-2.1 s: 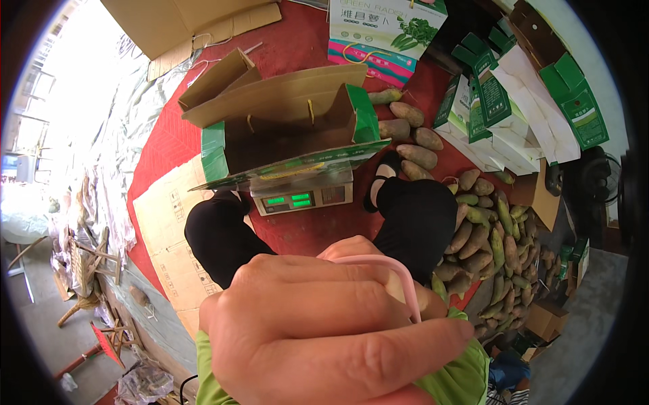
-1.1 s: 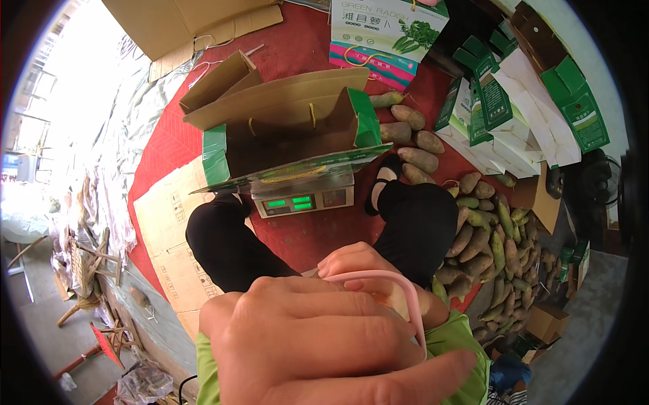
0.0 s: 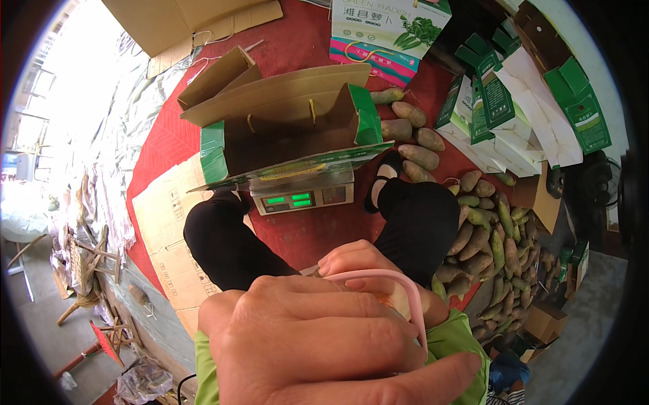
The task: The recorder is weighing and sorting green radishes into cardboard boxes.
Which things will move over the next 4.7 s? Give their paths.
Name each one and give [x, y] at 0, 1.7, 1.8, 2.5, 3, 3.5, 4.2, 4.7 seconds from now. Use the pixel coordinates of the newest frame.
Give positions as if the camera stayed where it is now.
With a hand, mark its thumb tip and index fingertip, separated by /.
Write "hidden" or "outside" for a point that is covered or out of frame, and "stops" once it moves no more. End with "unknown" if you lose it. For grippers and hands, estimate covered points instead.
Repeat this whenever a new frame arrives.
water bottle with teal and pink lid: [390, 300] [302, 294] [295, 290] [305, 240] [274, 250] [222, 179] [224, 55] [221, 59]
left hand: outside/[455, 368] [257, 160]/[348, 201] [264, 152]/[343, 197] [325, 234]/[320, 183] [258, 196]/[270, 172] [159, 165]/[168, 118] [208, 41]/[209, 37] [211, 46]/[213, 41]
right hand: [338, 314]/[336, 286] [326, 309]/[309, 232] [323, 306]/[304, 227] [303, 277]/[299, 197] [301, 282]/[283, 210] [292, 247]/[291, 184] [308, 243]/[304, 215] [308, 242]/[301, 213]

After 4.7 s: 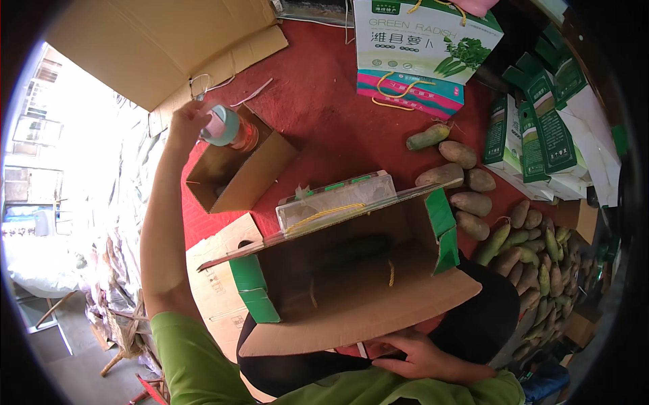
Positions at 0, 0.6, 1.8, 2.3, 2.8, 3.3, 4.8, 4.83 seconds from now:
water bottle with teal and pink lid: [229, 129] [263, 139] [263, 141] [265, 137] [270, 133] [270, 133] [266, 168] [266, 168]
left hand: [211, 114]/[213, 106] [259, 139]/[261, 134] [246, 142]/[250, 139] [252, 130]/[262, 134] [268, 136]/[268, 132] [261, 154]/[261, 137] [489, 368]/[512, 357] [489, 367]/[515, 359]

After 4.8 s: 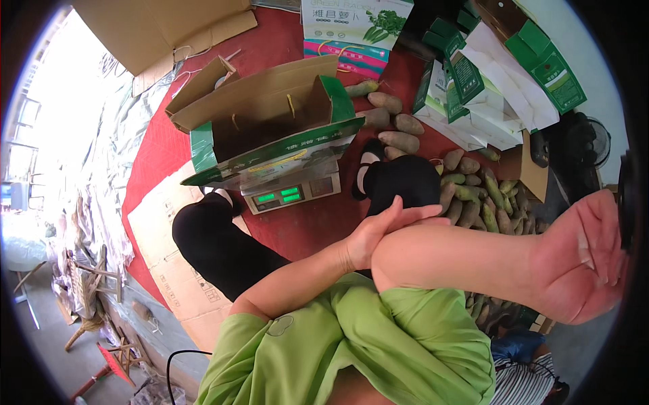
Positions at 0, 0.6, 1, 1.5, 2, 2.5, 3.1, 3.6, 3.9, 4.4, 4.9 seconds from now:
open green cardboard gift box with yellow handles: [270, 122] [270, 122] [270, 122] [280, 128] [280, 130] [277, 129] [274, 131] [269, 126] [270, 128] [289, 127] [287, 124]
long brownish radish: hidden hidden [412, 238] [412, 238] [406, 231] [403, 229] [426, 168] [272, 136] [287, 151] [311, 131] [311, 131]
left hand: [400, 192]/[441, 211] [389, 265]/[408, 230] [228, 170]/[229, 139] [232, 173]/[239, 164] [227, 176]/[233, 168] [233, 174]/[238, 166] [241, 183]/[246, 174] [242, 177]/[247, 170] [239, 179]/[245, 172] [235, 175]/[243, 165] [232, 177]/[239, 165]

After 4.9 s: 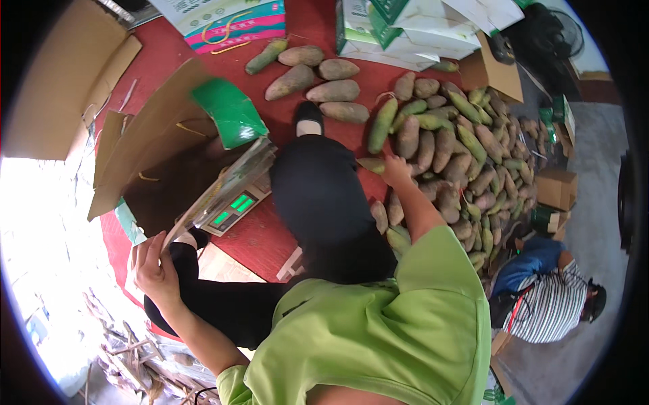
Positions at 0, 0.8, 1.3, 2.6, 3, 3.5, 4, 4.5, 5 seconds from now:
open green cardboard gift box with yellow handles: [182, 162] [173, 163] [172, 169] [192, 162] [194, 166] [182, 160] [169, 166] [166, 172] [179, 175]
long green radish with thin root: [379, 166] [355, 133] [289, 55] hidden hidden hidden [200, 192] stops
green radish with stem: [430, 217] [430, 217] [430, 217] [430, 217] [430, 217] [434, 216] [435, 185] [226, 1] [150, 216]
left hand: [162, 248]/[161, 234] [174, 242]/[170, 233] [175, 234]/[172, 231] [158, 234]/[154, 225] [154, 235]/[150, 226] [165, 236]/[161, 227] [173, 232]/[167, 230] stops
right hand: [386, 170]/[388, 161] [377, 173]/[382, 158] [303, 79]/[313, 22] [376, 178]/[377, 171] [396, 196]/[403, 186] [415, 198]/[415, 197] [472, 162]/[468, 176] unknown

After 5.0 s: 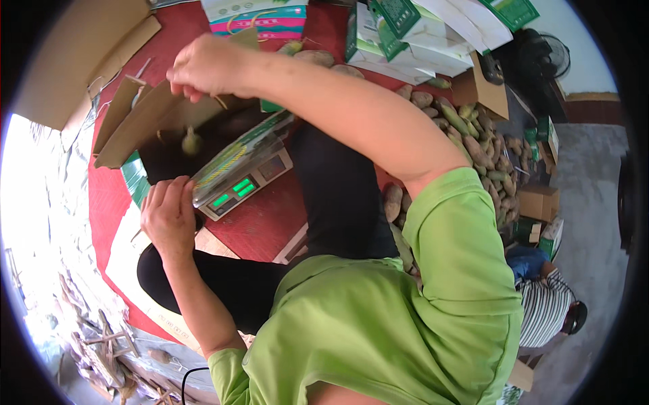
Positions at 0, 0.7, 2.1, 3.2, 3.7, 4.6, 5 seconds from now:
open green cardboard gift box with yellow handles: [208, 130] [221, 121] [197, 119] [227, 122] [231, 119] [205, 112] [200, 117]
green radish with stem: [192, 143] hidden [226, 135] stops
short brownish radish: [392, 200] [392, 200] [381, 91] hidden hidden hidden hidden
plump brownish radish: [388, 201] [388, 201] [388, 201] [388, 201] [394, 202] [379, 152] [311, 48]
left hand: [189, 183]/[184, 181] [173, 181]/[173, 178] [199, 186]/[190, 184] [175, 181]/[174, 179] [179, 182]/[177, 178] [197, 188]/[187, 187] [196, 189]/[186, 187]
right hand: [168, 77]/[177, 91] [377, 177]/[380, 180] [380, 100]/[395, 80] [395, 155]/[397, 152] [387, 209]/[399, 215] [379, 161]/[378, 154] [331, 71]/[321, 34]

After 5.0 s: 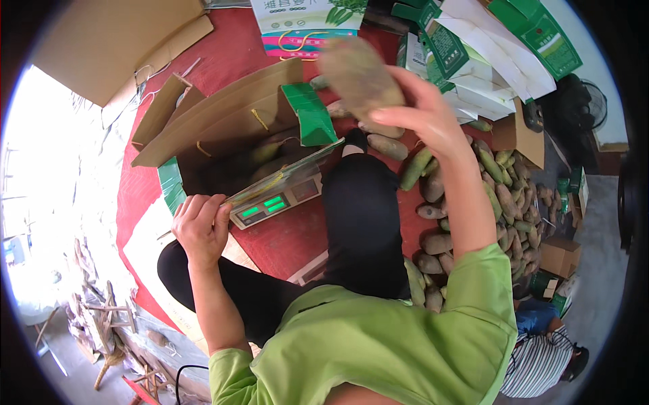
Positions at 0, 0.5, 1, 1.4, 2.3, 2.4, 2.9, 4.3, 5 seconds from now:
open green cardboard gift box with yellow handles: [243, 140] [260, 150] [268, 150] [265, 148] [246, 150] [246, 158] stops
plump brownish radish: [360, 83] [239, 153] [239, 153] [239, 153] [239, 153] [239, 153] [239, 153] [239, 153] hidden
pale green radish: [415, 283] [415, 283] [415, 283] [410, 268] [418, 235] [429, 203] [284, 82] hidden hidden
left hand: [230, 203]/[221, 200] [223, 196]/[220, 194] [211, 190]/[210, 186] [213, 191]/[214, 186] [227, 207]/[226, 195] [242, 243]/[241, 232] outside outside/[378, 404] [400, 319]/[411, 319]
right hand: [375, 117]/[370, 74] [306, 119]/[304, 88] [406, 220]/[410, 217] [401, 271]/[410, 262] [420, 231]/[432, 218] [431, 204]/[446, 189] [293, 62]/[308, 33] unknown

